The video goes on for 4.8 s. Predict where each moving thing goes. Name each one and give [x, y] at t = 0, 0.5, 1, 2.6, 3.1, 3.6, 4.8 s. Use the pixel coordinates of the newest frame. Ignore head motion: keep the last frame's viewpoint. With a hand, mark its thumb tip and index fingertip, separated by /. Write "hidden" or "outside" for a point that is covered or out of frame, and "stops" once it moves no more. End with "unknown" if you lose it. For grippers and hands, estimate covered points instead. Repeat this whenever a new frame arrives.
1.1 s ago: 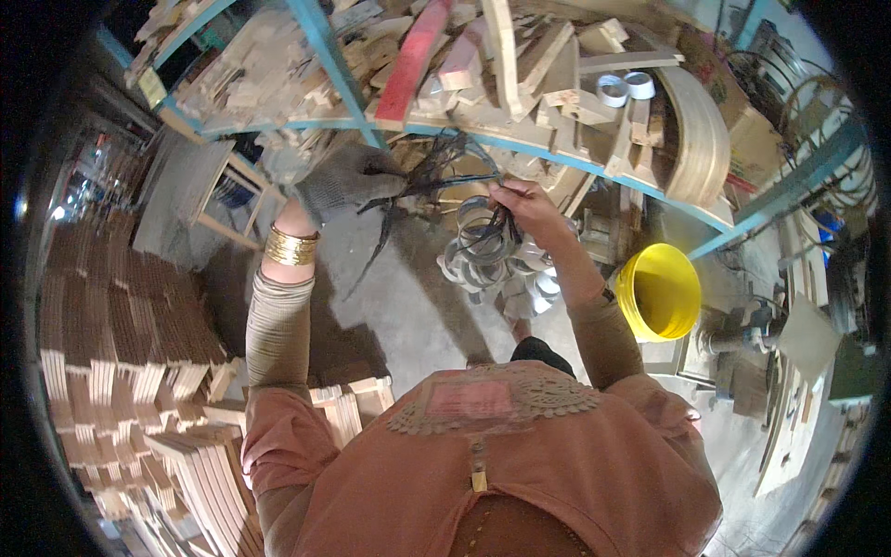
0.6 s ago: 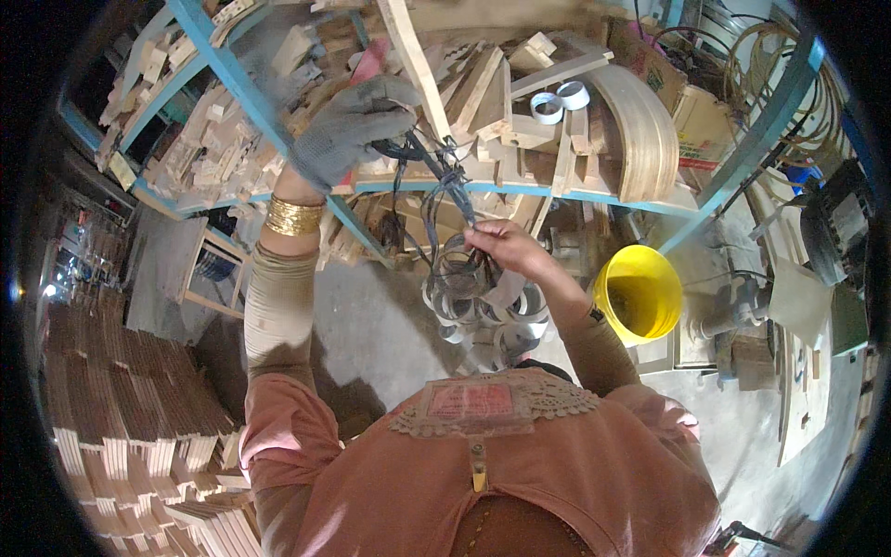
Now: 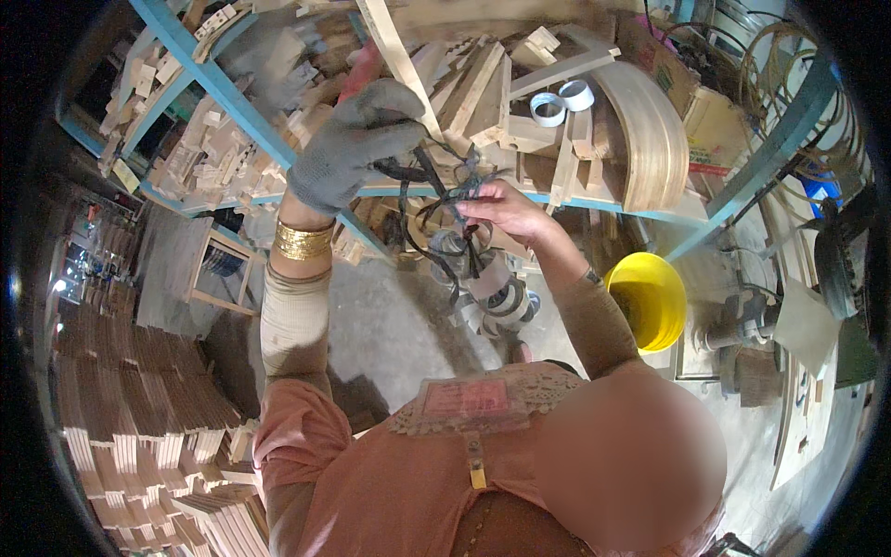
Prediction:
bunch of white tape cores strung on black cord: [484, 278] [478, 253] [427, 137] [488, 94] outside hidden [764, 47]
left hand: [412, 138]/[414, 120] [385, 135]/[386, 113] [315, 146]/[315, 104] [348, 38]/[405, 6] [481, 124]/[501, 68] outside unknown
right hand: [459, 208]/[452, 208] [459, 175]/[455, 169] outside unknown

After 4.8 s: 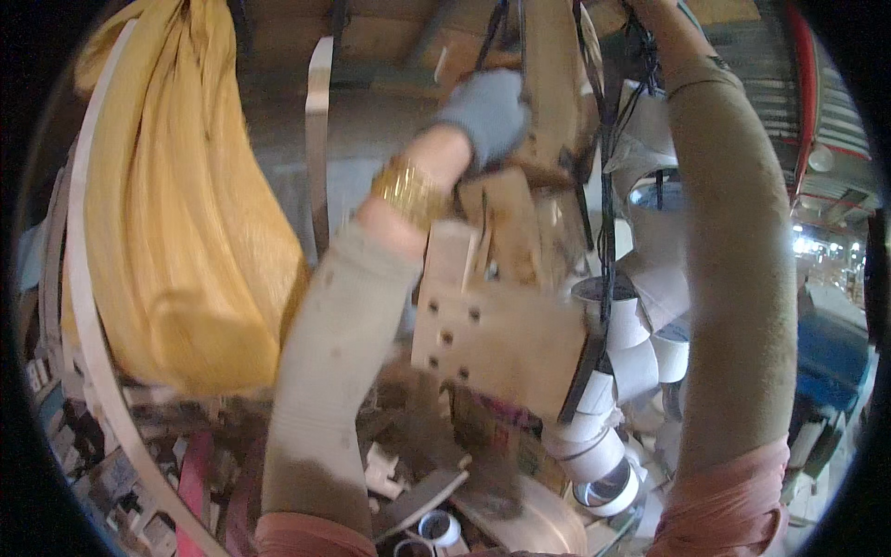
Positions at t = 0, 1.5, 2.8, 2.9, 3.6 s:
bunch of white tape cores strung on black cord: [629, 320] [642, 338] [575, 454] stops
left hand: [530, 112]/[526, 103] [587, 241]/[576, 225] outside outside outside
right hand: outside [545, 19]/[550, 21] [535, 490]/[519, 472] [519, 508]/[502, 493] [452, 540]/[450, 527]

